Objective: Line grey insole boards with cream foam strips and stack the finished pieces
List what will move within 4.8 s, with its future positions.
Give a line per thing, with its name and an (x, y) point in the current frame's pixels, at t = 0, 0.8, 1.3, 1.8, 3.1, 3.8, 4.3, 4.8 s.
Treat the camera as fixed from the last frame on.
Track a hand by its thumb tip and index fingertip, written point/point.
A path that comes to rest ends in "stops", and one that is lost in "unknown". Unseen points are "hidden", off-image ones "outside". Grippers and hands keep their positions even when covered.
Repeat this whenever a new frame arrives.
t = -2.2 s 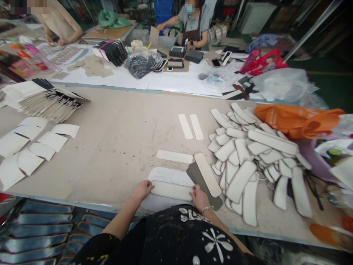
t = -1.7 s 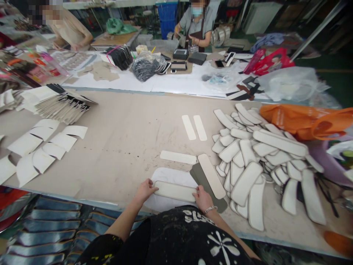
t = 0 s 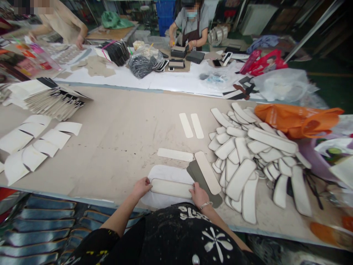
cream foam-lined insole board: (172, 188) (172, 188) (167, 186) (169, 186) (172, 185) (247, 135) (240, 114) (240, 114)
grey insole board: (208, 173) (208, 173) (208, 173) (208, 173) (208, 173) (208, 173) (207, 174) (169, 190)
left hand: (150, 186)/(149, 185) (150, 185)/(149, 185) (150, 185)/(149, 185) (150, 184)/(149, 185) (156, 191)/(157, 178) (156, 192)/(156, 183) (153, 178)/(154, 176) (155, 158)/(155, 159)
right hand: (192, 190)/(193, 188) (192, 188)/(193, 187) (171, 200)/(167, 188) (184, 198)/(182, 182) (187, 187)/(186, 177) (229, 168)/(232, 164) (212, 177)/(212, 176) (183, 185)/(179, 184)

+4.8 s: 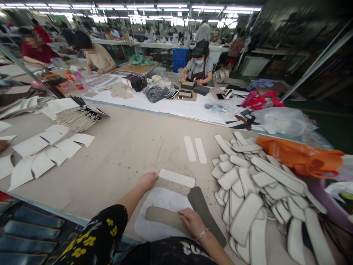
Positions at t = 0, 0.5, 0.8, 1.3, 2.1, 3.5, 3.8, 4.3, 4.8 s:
cream foam strip: (177, 178) (178, 178) (178, 178) (185, 200) (174, 214) (163, 229) (163, 223) (169, 218) (169, 218)
left hand: (157, 179)/(157, 181) (159, 178)/(159, 179) (160, 178)/(161, 179) (162, 199)/(164, 200) (154, 225)/(155, 224) (141, 228)/(144, 228) (141, 224)/(141, 221) (149, 211)/(148, 211) (149, 208)/(149, 210)
right hand: (183, 215)/(179, 213) (202, 219)/(194, 207) (206, 208)/(202, 198) (201, 203)/(202, 195) (196, 207)/(197, 196) (183, 214)/(182, 211) (185, 214)/(186, 211) (192, 226)/(194, 225) (193, 226)/(194, 225)

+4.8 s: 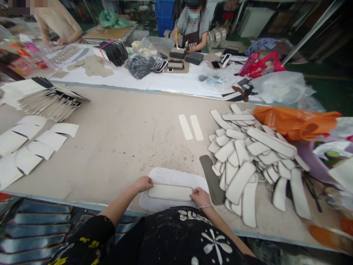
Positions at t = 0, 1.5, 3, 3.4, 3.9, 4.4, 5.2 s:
left hand: (150, 187)/(150, 188) (152, 184)/(152, 185) (150, 187)/(149, 184) (150, 186)/(149, 183) (169, 210)/(173, 195) (158, 194)/(160, 181) (159, 195)/(160, 182)
right hand: (192, 195)/(194, 195) (192, 195)/(192, 195) (193, 195)/(193, 192) (193, 195)/(193, 193) (192, 195)/(193, 195) (192, 195)/(193, 195) (166, 208)/(162, 190)

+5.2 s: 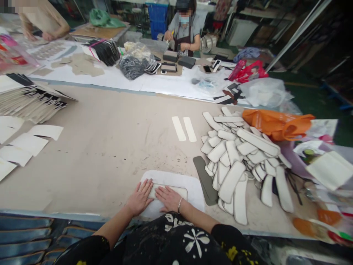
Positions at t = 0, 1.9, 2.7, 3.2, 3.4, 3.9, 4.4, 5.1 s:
cream foam strip: (169, 192) (174, 192) (240, 156) stops
grey insole board: (205, 180) (205, 180) (206, 175) (206, 173) (186, 178) (168, 183) (174, 181) (176, 179)
cream foam strip: (179, 129) (179, 129) (179, 129) (179, 129) (179, 129) (179, 129) (179, 127) (185, 148)
left hand: (153, 199)/(154, 184) (154, 195)/(152, 184) (151, 214)/(151, 207) (154, 198)/(155, 193) (149, 189)/(150, 184) (170, 153)/(170, 153) (183, 140)/(182, 142) (182, 150)/(181, 153)
right hand: (160, 211)/(156, 193) (189, 200)/(191, 197) (213, 191)/(211, 179) (212, 180)/(207, 178) (199, 184)/(191, 178) (186, 191)/(181, 178) (186, 193)/(185, 181) (192, 181)/(190, 173)

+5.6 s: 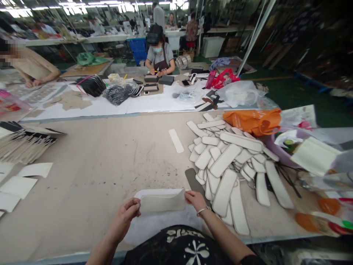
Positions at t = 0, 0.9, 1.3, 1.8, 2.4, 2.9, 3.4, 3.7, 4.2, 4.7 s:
cream foam strip: (162, 202) (162, 204) (163, 203) (164, 204) (163, 203) (169, 203) (163, 203) stops
left hand: (140, 205)/(140, 207) (140, 202)/(139, 207) (141, 209)/(139, 206) (142, 208)/(140, 206) (142, 205)/(141, 207) (159, 212)/(159, 212) (141, 201)/(141, 202) stops
right hand: (185, 193)/(183, 197) (184, 202)/(184, 208) stops

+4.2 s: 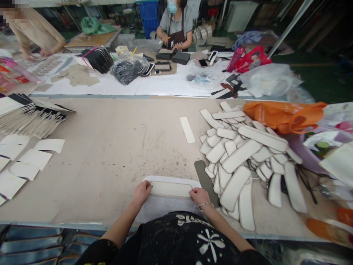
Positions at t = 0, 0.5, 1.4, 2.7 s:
right hand: (192, 192)/(192, 197) (192, 193)/(191, 196) (192, 194)/(192, 196) (165, 213)/(161, 196)

